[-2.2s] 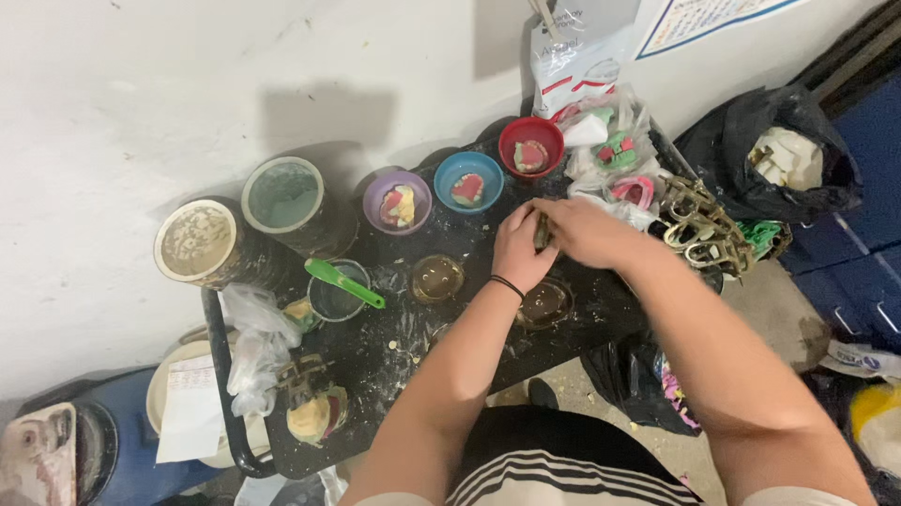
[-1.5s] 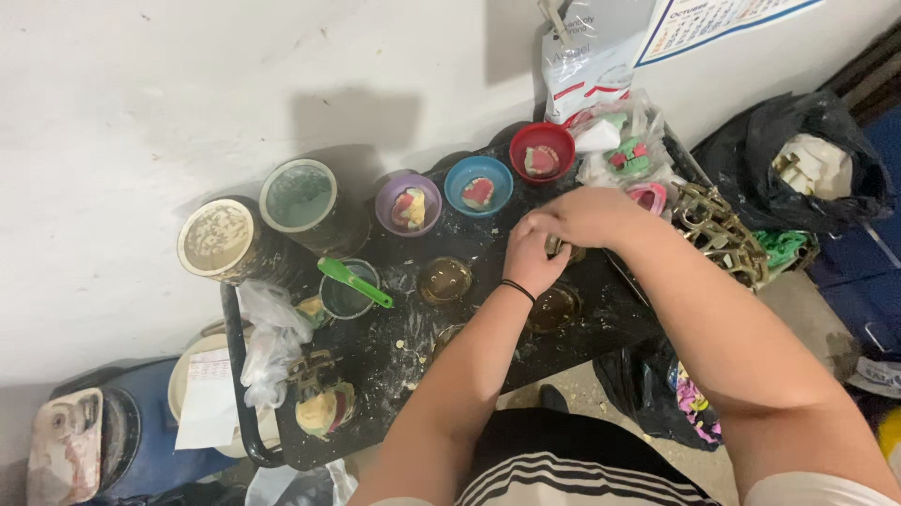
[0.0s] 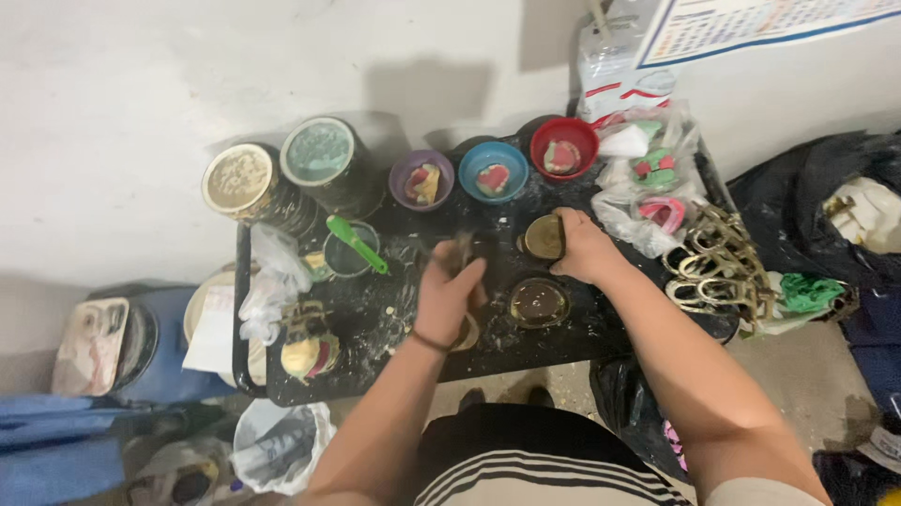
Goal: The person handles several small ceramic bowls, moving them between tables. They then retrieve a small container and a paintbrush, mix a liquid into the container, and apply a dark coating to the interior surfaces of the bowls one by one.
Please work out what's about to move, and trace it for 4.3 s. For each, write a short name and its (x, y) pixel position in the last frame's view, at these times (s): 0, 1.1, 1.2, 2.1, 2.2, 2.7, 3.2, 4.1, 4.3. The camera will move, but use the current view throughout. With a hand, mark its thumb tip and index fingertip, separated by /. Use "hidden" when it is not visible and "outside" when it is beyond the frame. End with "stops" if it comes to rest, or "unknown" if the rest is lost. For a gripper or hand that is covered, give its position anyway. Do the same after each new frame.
metal flask clamp: (470, 267) (508, 370) (565, 396) outside outside outside outside outside outside
plaster-speckled dark metal bowl: (543, 238) (774, 439) (809, 505) outside outside outside outside outside outside
left hand: (478, 262)/(465, 249) (519, 395)/(518, 372) (573, 422)/(574, 389) outside outside outside outside outside outside
right hand: (552, 275)/(557, 211) (792, 464)/(795, 417) outside/(830, 500) outside outside outside outside outside outside

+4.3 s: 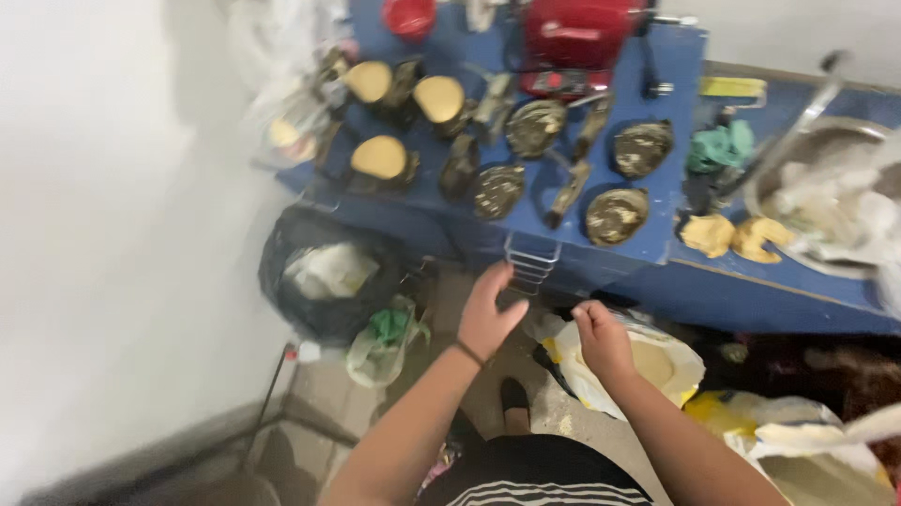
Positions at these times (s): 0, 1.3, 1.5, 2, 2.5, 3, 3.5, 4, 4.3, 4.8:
left hand: (530, 299)/(512, 263) outside outside outside outside outside outside outside outside outside
right hand: (577, 310)/(575, 313) outside outside outside outside outside outside outside outside outside

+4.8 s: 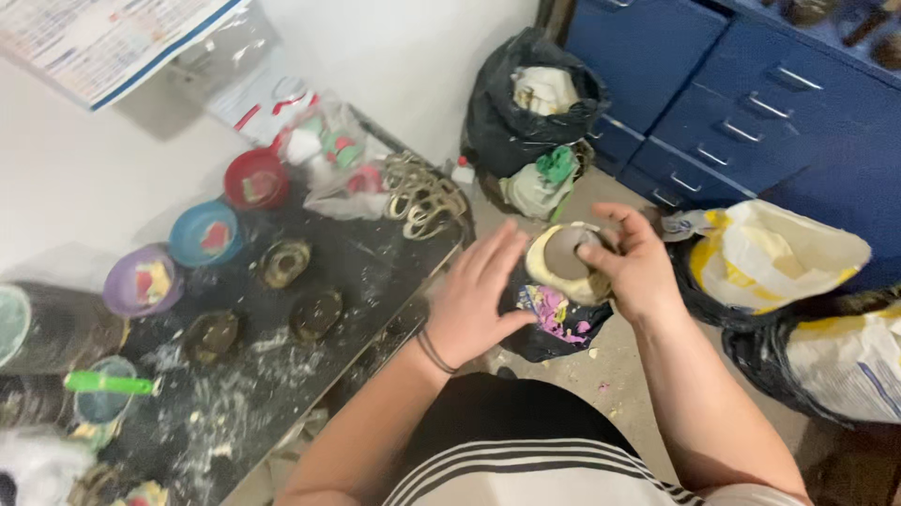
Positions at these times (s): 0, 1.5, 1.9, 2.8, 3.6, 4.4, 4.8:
pale-rimmed brass bowl with dark center: (570, 260) (290, 368) (272, 365) (265, 374) stops
wide dark brown metal bowl: (315, 315) (315, 315) (315, 315) (565, 248) (652, 210) (630, 230) (524, 302)
left hand: (540, 318)/(527, 234) (308, 399)/(264, 349) (292, 390)/(251, 346) (512, 303)/(544, 256) (516, 346)/(538, 292) (545, 317)/(563, 266) (519, 332)/(518, 260)
right hand: (575, 253)/(594, 207) (401, 345)/(400, 305) (403, 358)/(394, 324) (577, 267)/(573, 211) (667, 229)/(673, 185) (642, 222)/(668, 182) (514, 301)/(515, 240)

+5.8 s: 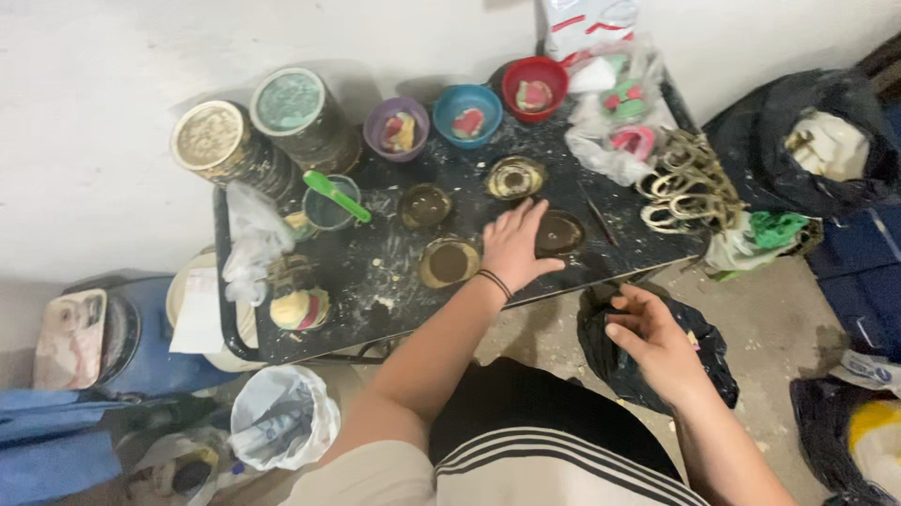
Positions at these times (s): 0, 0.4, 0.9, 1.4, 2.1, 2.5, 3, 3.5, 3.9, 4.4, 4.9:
small dark brown metal bowl: (424, 207) (431, 211) (735, 303) outside outside outside (813, 323) (764, 361) (895, 350) (844, 347) (682, 344)
left hand: (563, 265)/(544, 201) (441, 228)/(406, 168) (697, 322)/(768, 278) (722, 391)/(813, 360) (764, 395)/(856, 363) (775, 394)/(857, 365) (787, 381)/(831, 269) (720, 384)/(821, 322) (721, 387)/(793, 339) (743, 385)/(836, 319) (662, 374)/(715, 294)
right hand: (611, 331)/(627, 289) (583, 330)/(590, 294) (701, 310)/(751, 249) outside outside outside (789, 318)/(846, 286) (742, 360)/(763, 299) outside (850, 347)/outside (665, 342)/(680, 288)

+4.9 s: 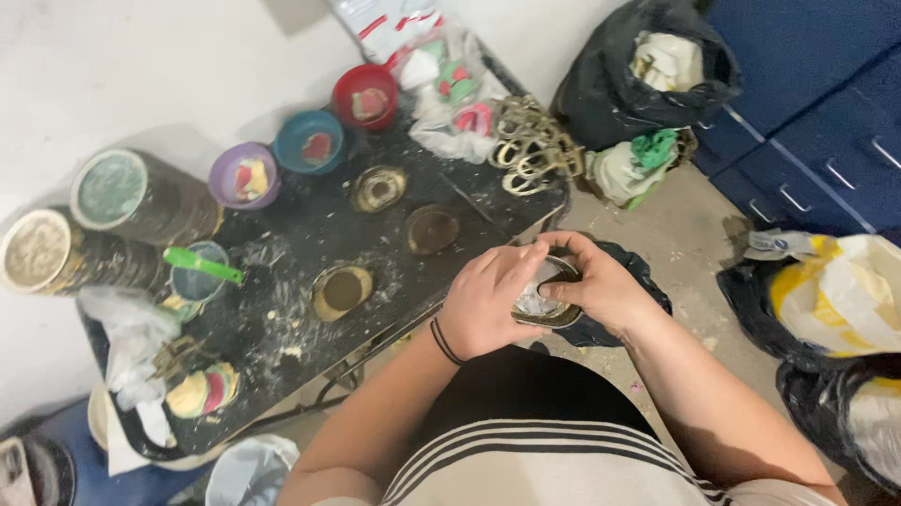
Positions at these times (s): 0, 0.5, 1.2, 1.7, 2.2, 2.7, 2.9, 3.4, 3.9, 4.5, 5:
small dark brown metal bowl: (546, 292) (433, 280) (355, 250) (313, 234) stops
brass bowl with whitish ring pattern: (379, 188) (379, 188) (379, 188) (418, 191) (697, 253) (780, 225) (763, 227) (737, 235) (615, 289) (548, 290) (671, 231)
left hand: (544, 325)/(544, 241) (455, 315)/(413, 236) (362, 239)/(321, 187) (427, 214)/(393, 154) (642, 285)/(704, 248) (616, 325)/(642, 285) (621, 329)/(651, 288) (632, 322)/(656, 284) (598, 319)/(633, 246) (538, 322)/(545, 243) (548, 313)/(571, 237)
right hand: (536, 295)/(538, 240) (469, 287)/(477, 235) (480, 300)/(491, 254) (548, 303)/(556, 272) (673, 261)/(697, 211) (790, 250)/(824, 197) (785, 253)/(805, 197) (745, 257)/(781, 203) (614, 289)/(630, 207) (551, 285)/(551, 231) (709, 239)/(695, 195)

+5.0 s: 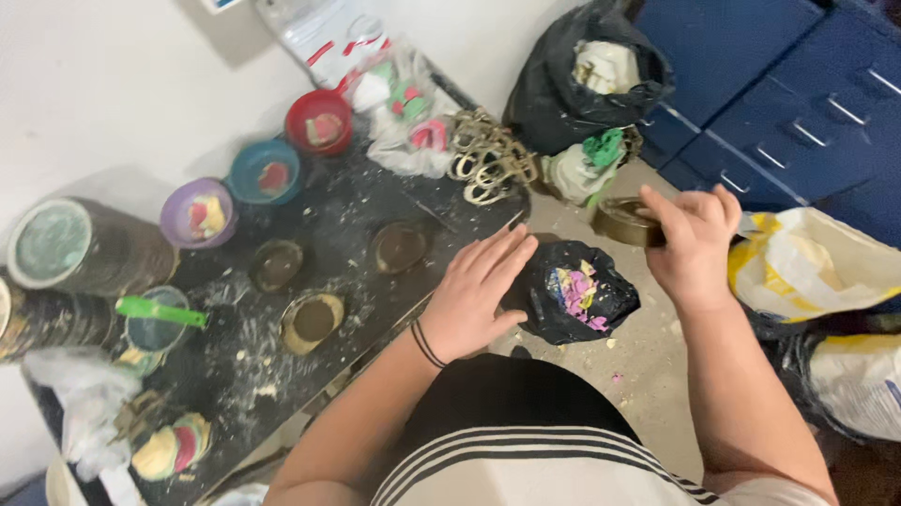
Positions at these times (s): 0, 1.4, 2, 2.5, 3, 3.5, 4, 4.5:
wide dark brown metal bowl: (398, 246) (398, 246) (398, 246) (398, 246) (392, 262) (390, 260) stops
brass bowl with whitish ring pattern: (628, 222) (419, 251) (357, 203) stops
left hand: (522, 315)/(534, 237) (429, 285)/(401, 215) (371, 227)/(330, 191) (343, 331)/(312, 292) (328, 347)/(289, 299) (331, 342)/(295, 293) (343, 348)/(304, 315) outside/(284, 495)
right hand: (663, 226)/(645, 185) (493, 273)/(505, 224) (519, 317)/(529, 282) (462, 299)/(446, 268) (386, 292)/(384, 231) (392, 284)/(373, 235) (381, 288)/(365, 239) (380, 288)/(365, 239)

